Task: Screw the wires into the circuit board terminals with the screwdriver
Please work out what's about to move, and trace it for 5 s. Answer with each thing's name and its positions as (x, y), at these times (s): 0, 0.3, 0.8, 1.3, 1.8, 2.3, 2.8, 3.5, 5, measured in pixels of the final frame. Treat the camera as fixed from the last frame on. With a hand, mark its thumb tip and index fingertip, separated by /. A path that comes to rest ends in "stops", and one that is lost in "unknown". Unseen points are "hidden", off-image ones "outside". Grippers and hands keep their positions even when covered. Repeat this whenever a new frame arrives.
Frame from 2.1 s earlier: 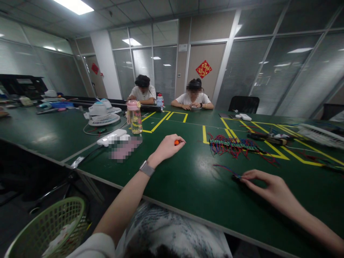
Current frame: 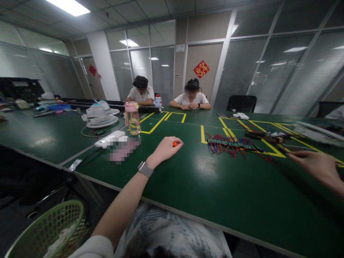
orange and black screwdriver: (175, 144) (176, 145) (176, 145) (176, 145) (176, 145) (177, 146) (177, 146) (170, 136) (172, 141)
small circuit board with wires: (283, 151) (269, 153) (263, 149) (256, 149) stops
small circuit board with wires: (209, 141) (209, 141) (209, 141) (209, 141) (209, 141) (209, 141) (207, 141) (176, 162) (178, 163)
left hand: (182, 144)/(184, 146) (182, 145)/(184, 147) (183, 145)/(184, 147) (182, 146)/(185, 146) (183, 146)/(185, 147) (183, 146)/(185, 147) (183, 146)/(185, 147) (171, 133)/(175, 125) (178, 132)/(177, 137)
right hand: (287, 156)/(289, 159) (273, 152)/(275, 155) (264, 146)/(267, 154) (260, 143)/(266, 149) (247, 136)/(248, 139) (214, 140)/(210, 140) (211, 141)/(207, 142) (182, 168)/(179, 167) (181, 167)/(178, 165)

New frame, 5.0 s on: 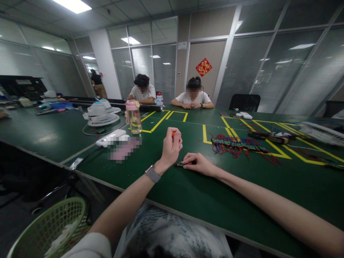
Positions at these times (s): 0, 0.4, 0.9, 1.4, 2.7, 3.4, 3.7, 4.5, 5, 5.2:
orange and black screwdriver: (174, 140) (181, 140) stops
left hand: (179, 132)/(179, 136) (186, 136)/(188, 132) (188, 133)/(193, 131) (192, 140)/(191, 132) (186, 133)/(191, 128) (186, 132)/(192, 132) (186, 133)/(190, 130) (187, 134)/(188, 132) (182, 131)/(190, 131) (189, 136)/(190, 135)

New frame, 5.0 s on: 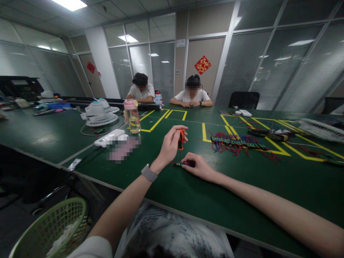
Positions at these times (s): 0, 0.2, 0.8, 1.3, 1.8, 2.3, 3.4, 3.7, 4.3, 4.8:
left hand: (181, 130)/(189, 129) (188, 134)/(189, 134) (180, 130)/(188, 131) (185, 132)/(189, 132) (187, 133)/(190, 131) (185, 132)/(188, 129) (184, 131)/(188, 128) (186, 133)/(189, 130) (181, 130)/(190, 126) (186, 133)/(189, 133)

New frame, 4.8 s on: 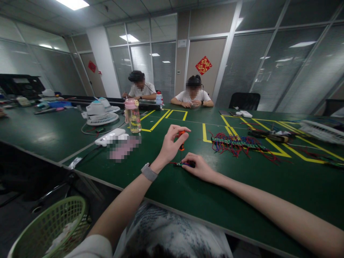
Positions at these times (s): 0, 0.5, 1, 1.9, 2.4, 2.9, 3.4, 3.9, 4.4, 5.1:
left hand: (187, 133)/(190, 133) (183, 130)/(187, 129) (180, 130)/(189, 127) (184, 131)/(189, 129) (182, 131)/(187, 124) (185, 133)/(187, 128) (186, 133)/(187, 128) (182, 130)/(188, 125) (186, 132)/(186, 127) (186, 133)/(188, 125)

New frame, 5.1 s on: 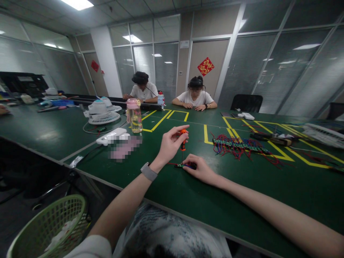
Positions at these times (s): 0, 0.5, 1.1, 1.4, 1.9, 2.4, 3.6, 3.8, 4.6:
orange and black screwdriver: (183, 141) (182, 142) (181, 141) (181, 141) (182, 142) (182, 141) (192, 138) (190, 139) (183, 140)
left hand: (188, 134)/(189, 126) (189, 135)/(189, 131) (181, 131)/(187, 128) (182, 131)/(187, 125) (188, 136)/(190, 132) (182, 134)/(189, 129) (201, 143)/(194, 140) (196, 139)/(199, 134) (186, 127)/(192, 128)

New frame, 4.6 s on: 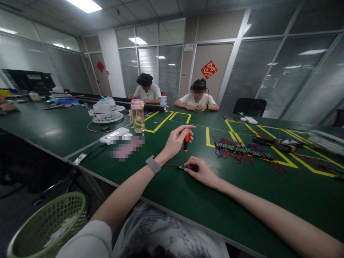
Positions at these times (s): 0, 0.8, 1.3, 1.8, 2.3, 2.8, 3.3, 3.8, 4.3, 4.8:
left hand: (190, 129)/(196, 130) (188, 131)/(194, 130) (190, 132)/(193, 132) (189, 131)/(193, 130) (188, 131)/(194, 129) (195, 135)/(196, 136) (190, 133)/(198, 129) (191, 132)/(198, 130) (192, 135)/(196, 129) (195, 139)/(195, 132)

